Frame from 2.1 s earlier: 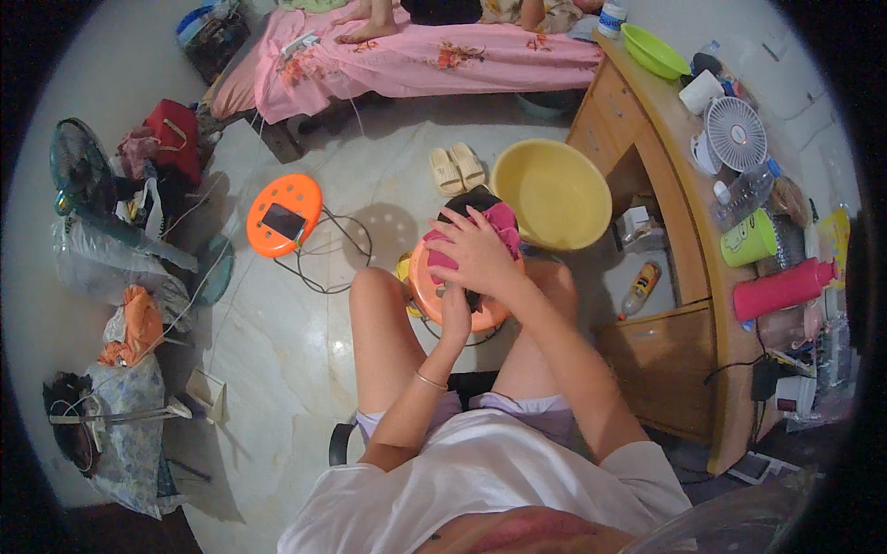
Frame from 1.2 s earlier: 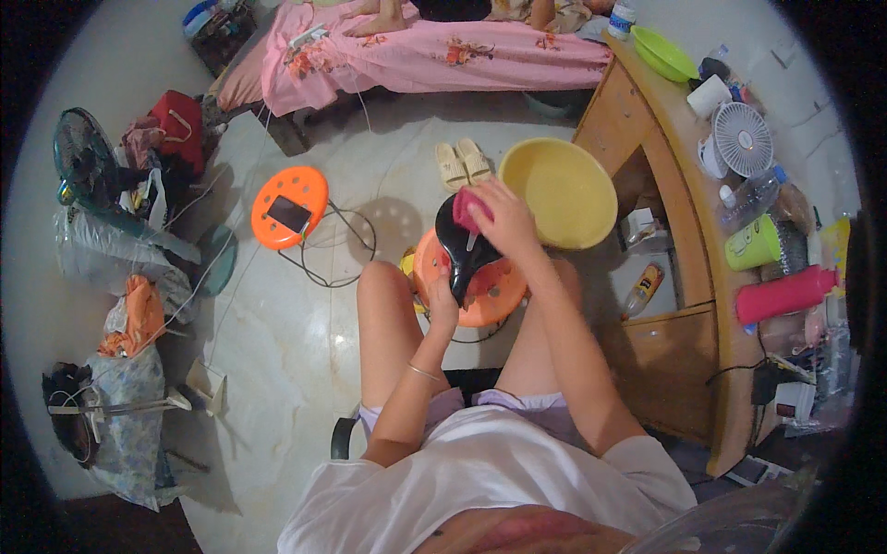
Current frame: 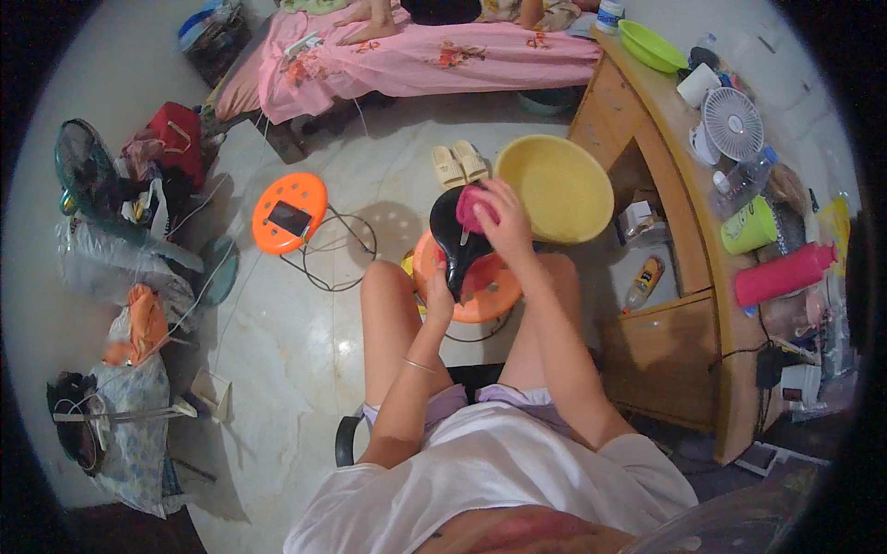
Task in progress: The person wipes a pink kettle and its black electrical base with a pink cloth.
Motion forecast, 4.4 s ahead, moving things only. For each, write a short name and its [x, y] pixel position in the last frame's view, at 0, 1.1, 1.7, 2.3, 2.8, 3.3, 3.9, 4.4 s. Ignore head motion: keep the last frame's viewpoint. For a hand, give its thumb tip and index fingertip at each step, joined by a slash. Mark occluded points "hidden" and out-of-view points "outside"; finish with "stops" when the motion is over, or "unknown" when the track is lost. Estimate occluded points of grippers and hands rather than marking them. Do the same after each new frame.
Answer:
pink cloth: [478, 209] [477, 224] [479, 235] [476, 233] [484, 203] [482, 201] [476, 215] [473, 228]
left hand: [443, 262]/[462, 273] [436, 251]/[459, 264] [429, 253]/[449, 251] [435, 252]/[452, 264] [426, 253]/[435, 271] [427, 256]/[431, 272] [426, 258]/[426, 270] [418, 261]/[418, 272]
right hand: [476, 209]/[476, 194] [469, 229]/[465, 206] [436, 262]/[432, 237] [425, 263]/[423, 240] [441, 203]/[447, 190] [474, 203]/[480, 181] [449, 219]/[456, 198] [416, 245]/[420, 224]

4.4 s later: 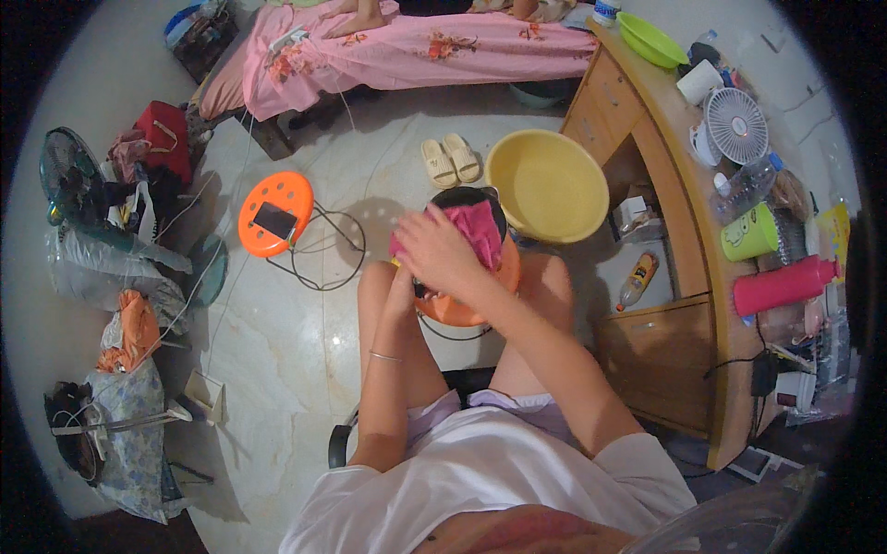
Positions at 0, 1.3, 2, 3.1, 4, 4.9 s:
pink cloth: [463, 231] [468, 195] [467, 195] [481, 191] [475, 216] [460, 235]
left hand: [406, 264]/[407, 274] [415, 254]/[422, 275] [424, 245]/[437, 277] [418, 246]/[434, 266] [410, 249]/[428, 256] [408, 250]/[430, 255]
right hand: [403, 250]/[407, 228] [418, 199]/[436, 196] [465, 200]/[461, 177] [449, 179]/[464, 186] [417, 225]/[428, 220] [404, 248]/[417, 238]

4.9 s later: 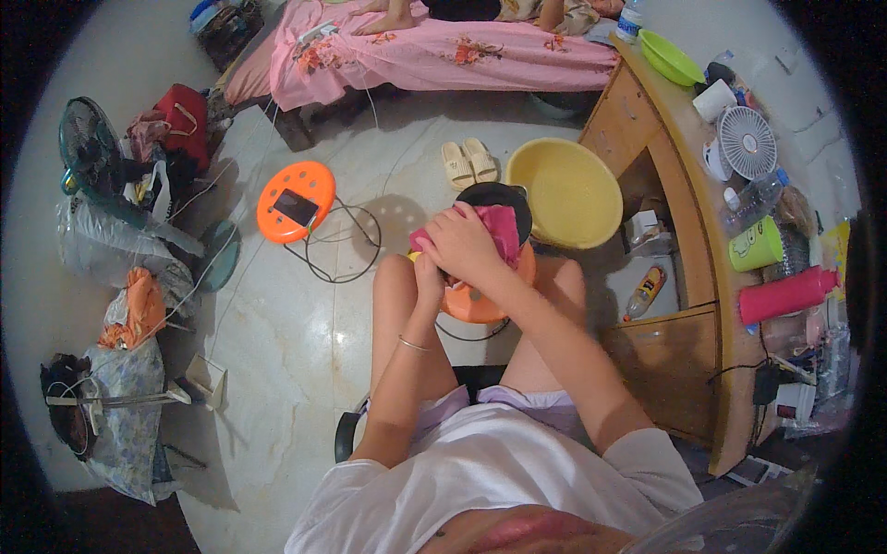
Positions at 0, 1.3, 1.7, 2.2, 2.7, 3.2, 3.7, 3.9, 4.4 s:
pink cloth: [481, 231] [488, 229] [495, 192] [501, 227] [503, 184] [492, 197] [503, 185] [495, 185] [493, 203]
left hand: [428, 244]/[448, 251] [443, 235]/[451, 254] [446, 237]/[456, 263] [444, 238]/[455, 259] [436, 239]/[452, 255] stops
right hand: [426, 240]/[439, 232] [469, 236]/[472, 218] [498, 189]/[496, 177] [451, 243]/[451, 217] [468, 169]/[481, 180] [436, 213]/[447, 215] [469, 172]/[480, 182] [458, 174]/[472, 183] [435, 210]/[450, 212]

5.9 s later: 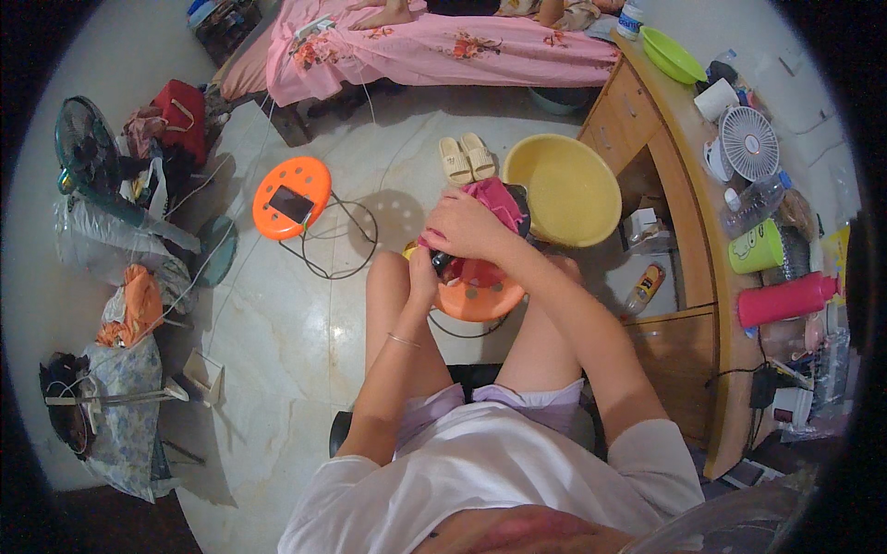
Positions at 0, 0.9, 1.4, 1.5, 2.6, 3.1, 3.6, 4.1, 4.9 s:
pink cloth: [484, 208] [494, 225] [514, 202] [512, 199] [513, 239] [518, 213] [509, 225] [513, 216] [519, 212]
left hand: [425, 238]/[445, 247] [426, 238]/[441, 243] [437, 232]/[457, 244] [435, 232]/[454, 248] [438, 241]/[458, 246] [455, 250]/[477, 262] [454, 244]/[478, 251] [456, 249]/[471, 249] [461, 246]/[474, 243]
right hand: [430, 231]/[442, 229] [440, 237]/[445, 226] [511, 206]/[522, 192] [512, 202]/[526, 190] [530, 209]/[531, 202] [525, 185]/[522, 183] [498, 233]/[524, 218] [509, 214]/[524, 202] [517, 208]/[517, 196]

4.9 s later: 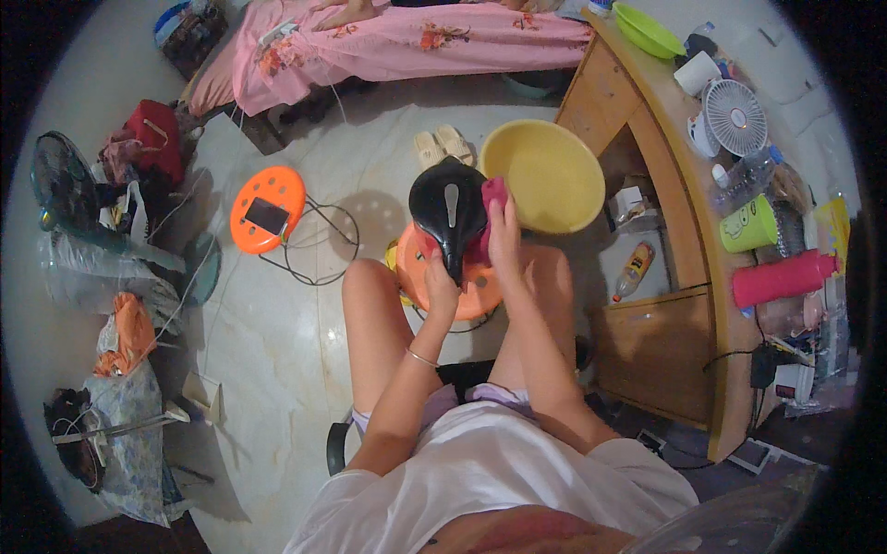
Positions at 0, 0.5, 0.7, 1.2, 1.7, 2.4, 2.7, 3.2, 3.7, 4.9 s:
pink cloth: [492, 205] [472, 183] [489, 185] [470, 210] [487, 189] [462, 172] [470, 205] [460, 170] [469, 214] [474, 175]
right hand: [489, 201]/[489, 188] [461, 183]/[469, 164] [478, 167]/[484, 156] [456, 222]/[460, 197] [475, 173]/[482, 164] [454, 172]/[460, 155] [433, 225]/[432, 205] [408, 181]/[413, 166] [423, 240]/[411, 223] [421, 160]/[432, 160]

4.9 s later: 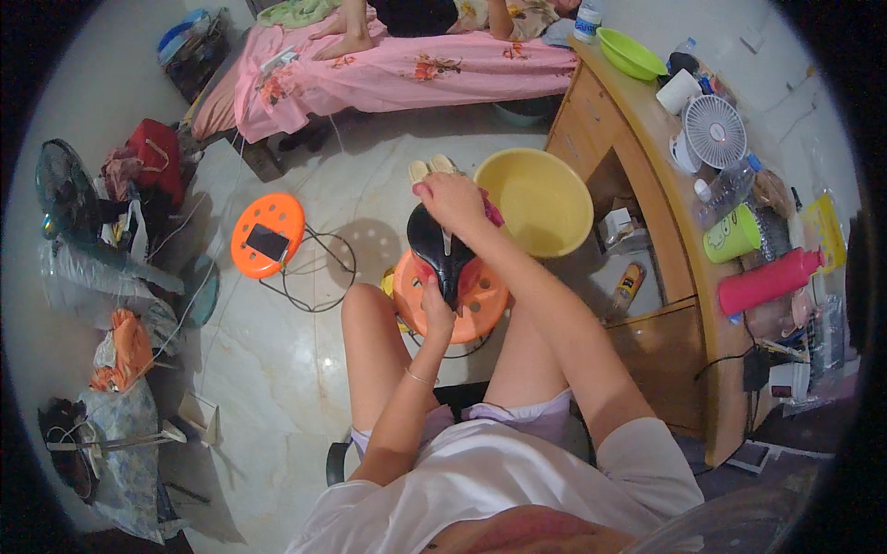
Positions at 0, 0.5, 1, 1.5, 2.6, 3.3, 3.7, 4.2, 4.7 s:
pink cloth: [470, 204] [447, 213] [445, 235] [450, 200] [442, 231] [442, 224] [451, 196] [441, 248] [430, 259]
left hand: [428, 270]/[446, 274] [429, 269]/[446, 272] [432, 272]/[447, 271] [432, 269]/[444, 270] [437, 273]/[457, 281] [458, 280]/[449, 272] [462, 287]/[447, 271] [436, 273]/[445, 276] [439, 272]/[443, 267]
right hand: [420, 190]/[431, 190] [403, 221]/[406, 217] [414, 243]/[412, 226] [403, 192]/[416, 197] [401, 237]/[408, 215] [385, 226]/[399, 222] [408, 201]/[414, 200] [398, 258]/[403, 257] [419, 202]/[414, 231]

